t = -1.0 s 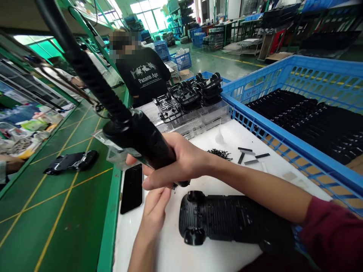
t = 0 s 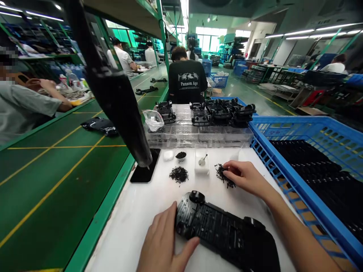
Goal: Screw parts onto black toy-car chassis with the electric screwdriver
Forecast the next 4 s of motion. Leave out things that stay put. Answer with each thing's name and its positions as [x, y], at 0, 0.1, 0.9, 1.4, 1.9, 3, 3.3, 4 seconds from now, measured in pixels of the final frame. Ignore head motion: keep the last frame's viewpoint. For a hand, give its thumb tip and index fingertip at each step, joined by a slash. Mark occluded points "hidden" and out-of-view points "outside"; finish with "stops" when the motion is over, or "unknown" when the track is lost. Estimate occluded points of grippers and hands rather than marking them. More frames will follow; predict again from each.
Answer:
black toy-car chassis: [226, 230] [228, 232] [210, 229] [210, 234] [211, 235] [213, 241] stops
small black plastic strip: hidden hidden [249, 183] [220, 179] [210, 184] [205, 199] [204, 204] [204, 205]
left hand: [189, 235]/[178, 204] [189, 231]/[181, 204] [201, 208]/[202, 191] [203, 210]/[203, 194] [203, 211]/[203, 193] [208, 228]/[200, 194] [207, 228]/[200, 195] [205, 226]/[204, 191]
right hand: [226, 172]/[224, 172] [229, 172]/[226, 174] [254, 185]/[246, 185] [223, 180]/[217, 178] [212, 183]/[206, 184] [209, 200]/[200, 199] [210, 205]/[201, 207] [215, 204]/[203, 209]

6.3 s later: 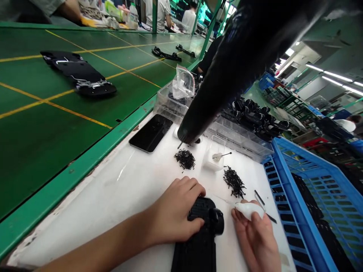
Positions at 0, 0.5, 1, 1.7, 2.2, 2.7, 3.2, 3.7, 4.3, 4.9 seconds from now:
small white glue bottle: [250, 211] [239, 215] [238, 215] [238, 216] [239, 216] [250, 221] [249, 221] [249, 221] [259, 173] hidden
right hand: [253, 211]/[248, 209] [239, 216]/[243, 226] [237, 215]/[242, 226] [236, 217]/[242, 226] [238, 215]/[244, 227] [250, 220]/[252, 228] [248, 219]/[251, 227] [248, 220]/[252, 227] [252, 172]/[265, 169] [221, 158]/[223, 154]

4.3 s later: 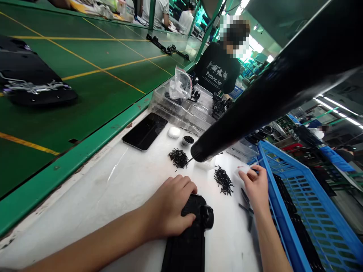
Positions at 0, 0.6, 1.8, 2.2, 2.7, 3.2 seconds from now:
thin metal applicator stick: [215, 155] [212, 155] [207, 196] [232, 157] [229, 163] [210, 201]
right hand: [239, 171]/[251, 169] [213, 158]/[214, 154] [220, 199]/[211, 199] [255, 161]/[244, 160] [243, 169]/[237, 165] [227, 206]/[219, 202]

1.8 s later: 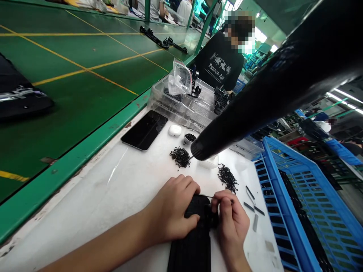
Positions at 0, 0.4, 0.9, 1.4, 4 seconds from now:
black toy-car chassis: [192, 242] [190, 240] [191, 240] [191, 242] outside
thin metal applicator stick: [212, 197] [237, 156] [234, 162] [215, 202] outside
right hand: [226, 200]/[216, 199] [263, 160]/[251, 158] [250, 168]/[243, 164] [233, 207]/[225, 203] outside

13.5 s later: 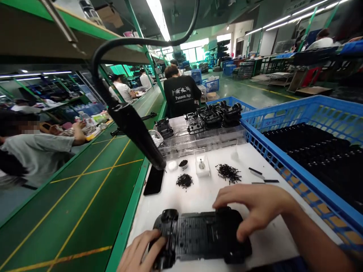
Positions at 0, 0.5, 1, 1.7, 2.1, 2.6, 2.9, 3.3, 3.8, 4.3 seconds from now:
black toy-car chassis: [201, 236] [201, 244] [202, 234] [204, 222] [202, 221] [203, 224] [204, 225] stops
small shiny plastic strip: [258, 183] [258, 183] [258, 183] [218, 185] [196, 187] [196, 189] [196, 191] stops
right hand: [241, 248]/[214, 214] [228, 242]/[224, 225] [242, 237]/[241, 231] [222, 186]/[223, 187] [196, 188]/[197, 187] [202, 190]/[197, 192] [202, 191]/[197, 192] [203, 190]/[197, 194] [202, 191]/[200, 194] [203, 191]/[203, 194]

